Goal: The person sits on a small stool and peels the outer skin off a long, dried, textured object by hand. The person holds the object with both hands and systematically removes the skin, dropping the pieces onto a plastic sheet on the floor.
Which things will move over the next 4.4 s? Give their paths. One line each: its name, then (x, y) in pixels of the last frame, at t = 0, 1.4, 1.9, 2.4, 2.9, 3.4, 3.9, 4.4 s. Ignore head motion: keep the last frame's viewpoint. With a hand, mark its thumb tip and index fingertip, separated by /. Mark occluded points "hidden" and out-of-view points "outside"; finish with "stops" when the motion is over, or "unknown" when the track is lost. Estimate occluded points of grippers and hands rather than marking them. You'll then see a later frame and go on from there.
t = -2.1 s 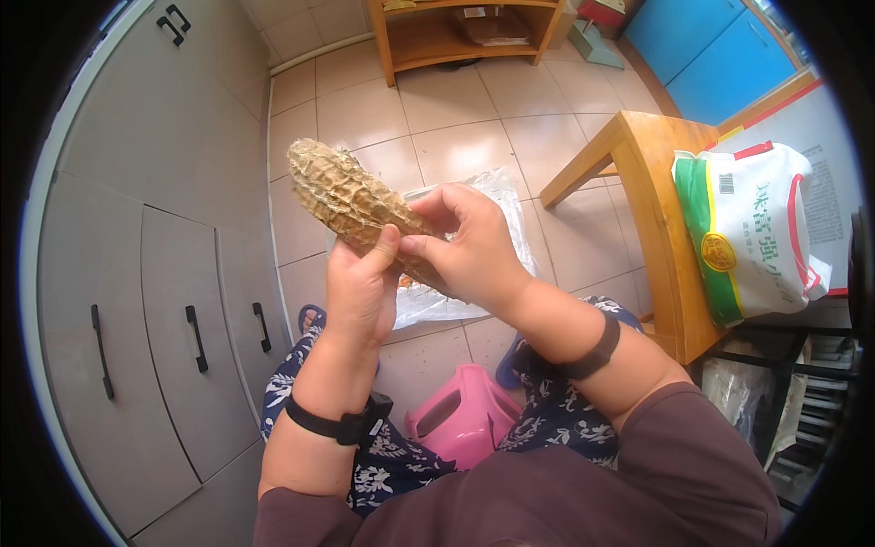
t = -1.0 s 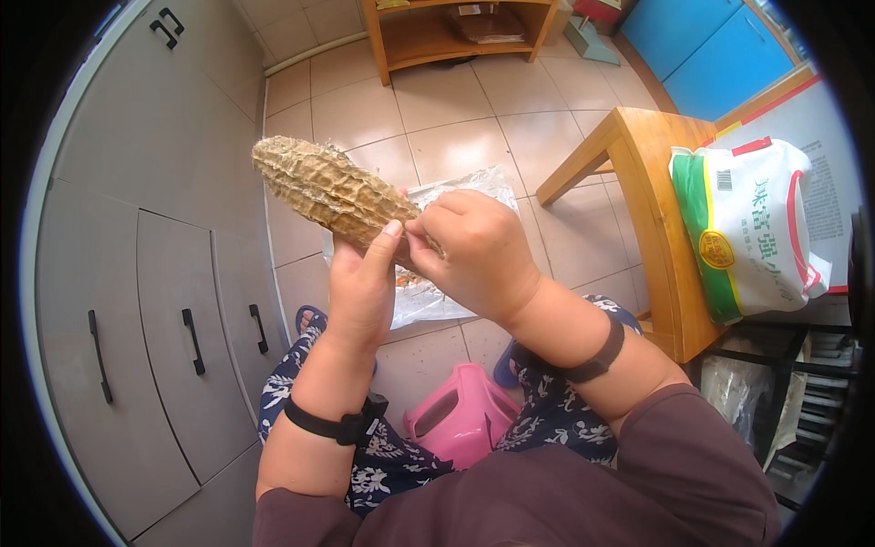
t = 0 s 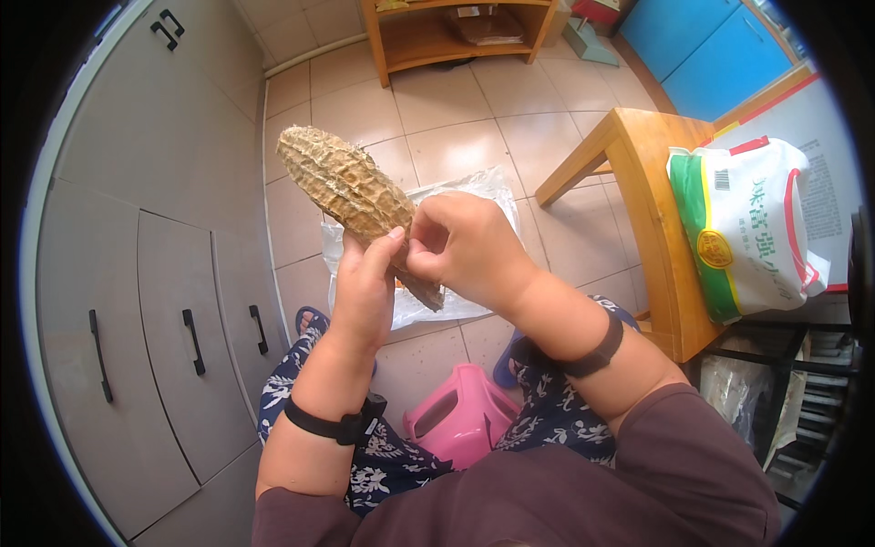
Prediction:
long dried brown luffa gourd: (369, 208) (365, 211) (355, 212) (351, 211) (349, 211) (352, 213) (355, 212) (351, 205)
left hand: (387, 231)/(386, 199) (358, 212)/(375, 190) (360, 212)/(361, 196) (375, 211)/(357, 194) (385, 218)/(356, 198) (384, 216)/(356, 203) (379, 215)/(361, 200) (388, 222)/(360, 204)
right hand: (416, 244)/(425, 236) (391, 251)/(392, 184) (391, 237)/(386, 200) (402, 227)/(416, 220) (408, 230)/(422, 224) (404, 233)/(412, 222) (405, 225)/(415, 216) (407, 226)/(414, 216)

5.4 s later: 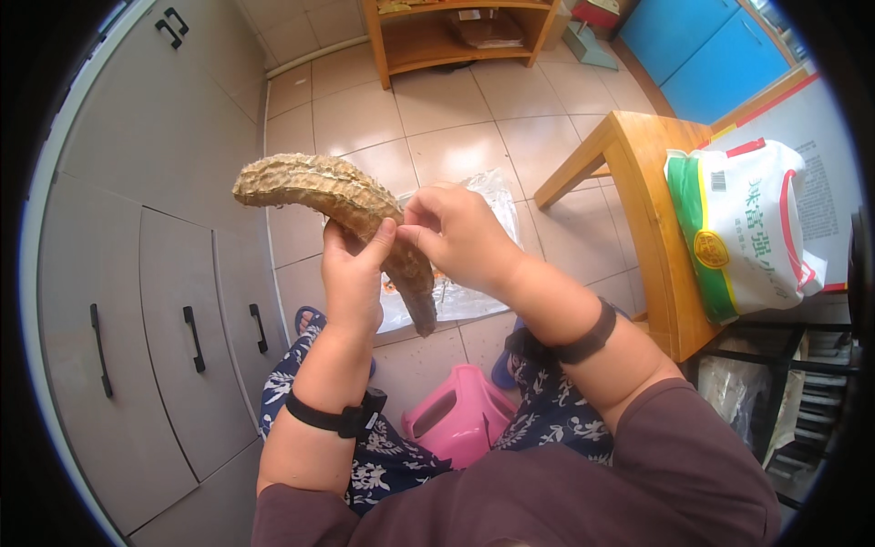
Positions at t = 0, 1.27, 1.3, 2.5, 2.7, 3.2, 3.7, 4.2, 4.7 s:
long dried brown luffa gourd: (361, 208) (383, 239) (386, 241) (363, 219) (361, 223) (338, 230) (337, 225) (355, 224) (380, 201)
left hand: (384, 217)/(363, 199) (374, 211)/(378, 211) (373, 210)/(379, 211) (333, 196)/(337, 187) (310, 196)/(329, 189) (267, 204)/(293, 188) (279, 202)/(301, 186) (301, 197)/(325, 185) (351, 195)/(366, 175)
right hand: (403, 235)/(417, 225) (395, 241)/(398, 231) (395, 240)/(398, 230) (440, 168)/(437, 177) (438, 168)/(433, 181) (485, 137)/(487, 147) (466, 159)/(461, 166) (436, 188)/(439, 191) (404, 239)/(420, 214)

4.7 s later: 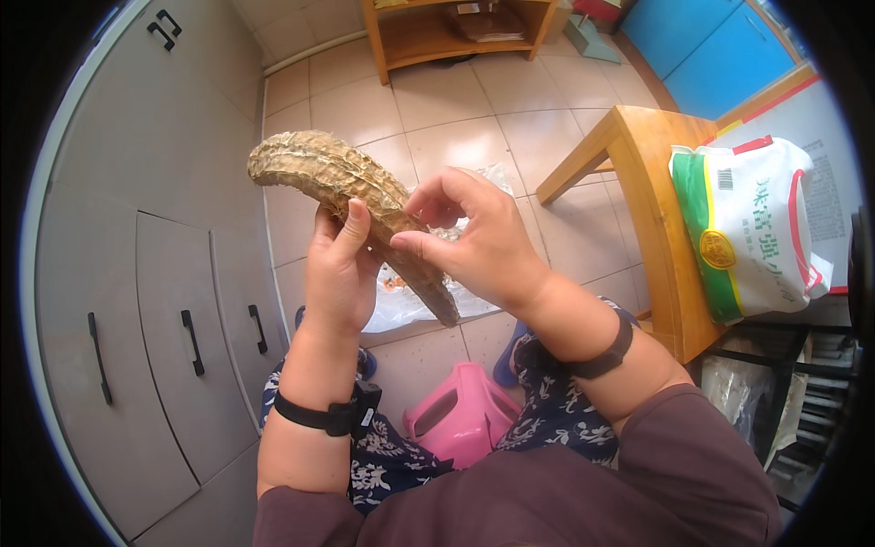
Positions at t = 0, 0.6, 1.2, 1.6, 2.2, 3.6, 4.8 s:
long dried brown luffa gourd: (375, 202) (362, 194) (357, 193) (368, 199) (378, 226) (402, 224) (406, 226)
left hand: (344, 197)/(361, 175) (370, 203)/(356, 176) (381, 210)/(356, 183) (381, 209)/(366, 186) (347, 197)/(365, 192) (363, 218)/(336, 159) (353, 224)/(340, 194)
right hand: (399, 242)/(416, 216) (417, 232)/(416, 223) (419, 231)/(422, 223) (415, 241)/(423, 233) (425, 230)/(434, 219) (414, 255)/(399, 190) (402, 253)/(405, 189)

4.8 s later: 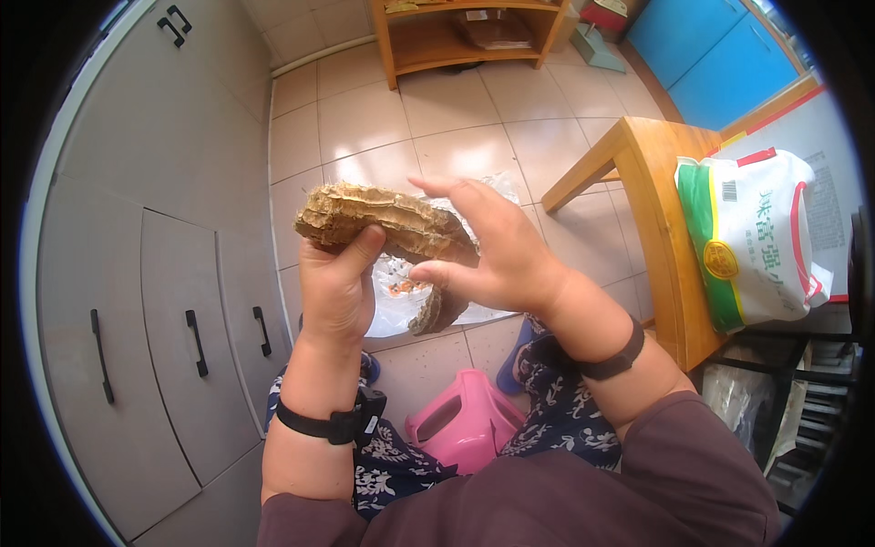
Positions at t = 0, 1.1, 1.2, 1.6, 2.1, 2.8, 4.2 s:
long dried brown luffa gourd: (421, 232) (428, 270) (425, 276) (431, 268) (440, 271) (432, 257) (357, 266)
left hand: (368, 229)/(355, 198) (409, 234)/(399, 220) (410, 236)/(401, 225) (410, 228)/(405, 212) (398, 227)/(399, 206) (350, 219)/(359, 197) (249, 244)/(262, 236)
right hand: (418, 259)/(422, 195) (435, 228)/(434, 214) (434, 235)/(436, 222) (425, 226)/(421, 205) (430, 211)/(420, 198) (465, 182)/(456, 162) (520, 142)/(514, 139)

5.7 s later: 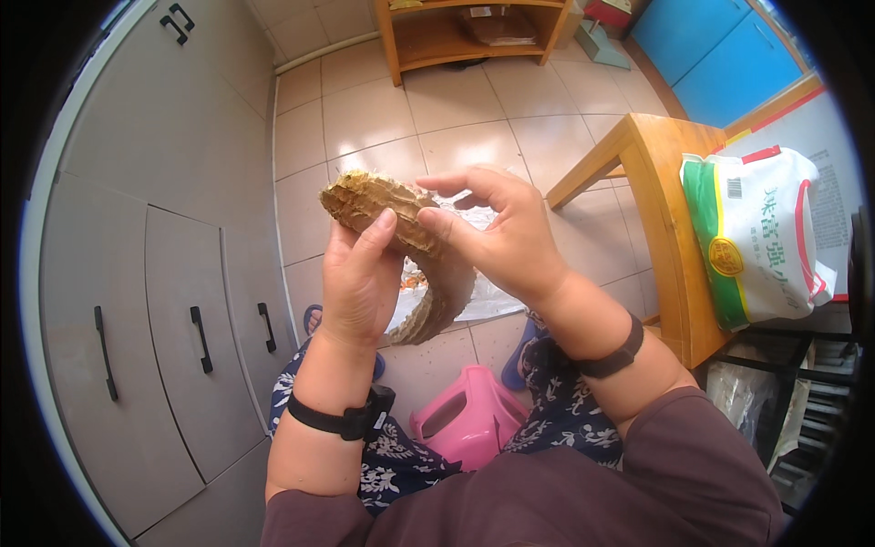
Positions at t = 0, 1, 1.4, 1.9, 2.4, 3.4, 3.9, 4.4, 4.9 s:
long dried brown luffa gourd: (432, 249) (419, 269) (440, 273) (447, 274) (453, 273) (451, 264) (453, 277) (457, 281) (460, 282)
left hand: (381, 216)/(381, 181) (368, 205)/(395, 201) (347, 202)/(418, 190) (400, 215)/(420, 191) (409, 217)/(420, 203) (375, 209)/(384, 187) (386, 210)/(399, 189) (395, 212)/(410, 195) (386, 211)/(401, 193)
right hand: (427, 217)/(427, 191) (420, 228)/(429, 219) (432, 212)/(439, 197) (432, 203)/(431, 189) (444, 187)/(441, 180) (485, 167)/(484, 161) (432, 220)/(425, 201) (436, 220)/(443, 209) (441, 214)/(444, 207)

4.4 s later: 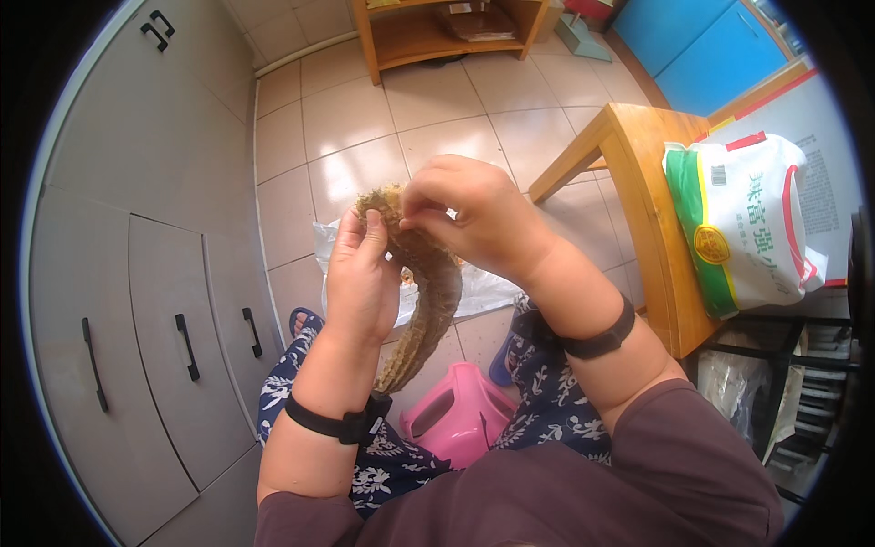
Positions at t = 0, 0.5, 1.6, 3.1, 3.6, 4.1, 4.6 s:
long dried brown luffa gourd: (435, 278) (438, 279) (422, 272) (439, 276) (444, 274) (442, 288) (421, 296)
left hand: (371, 211)/(386, 193) (362, 211)/(377, 192) (386, 215)/(391, 195) (329, 201)/(344, 193) (382, 250)/(348, 163) (364, 231)/(342, 202) (374, 229)/(366, 214)
right hand: (410, 217)/(417, 206) (416, 212)/(418, 204) (408, 209)/(406, 192) (394, 222)/(404, 173) (401, 239)/(399, 192) (390, 235)/(391, 203) (394, 236)/(395, 219)

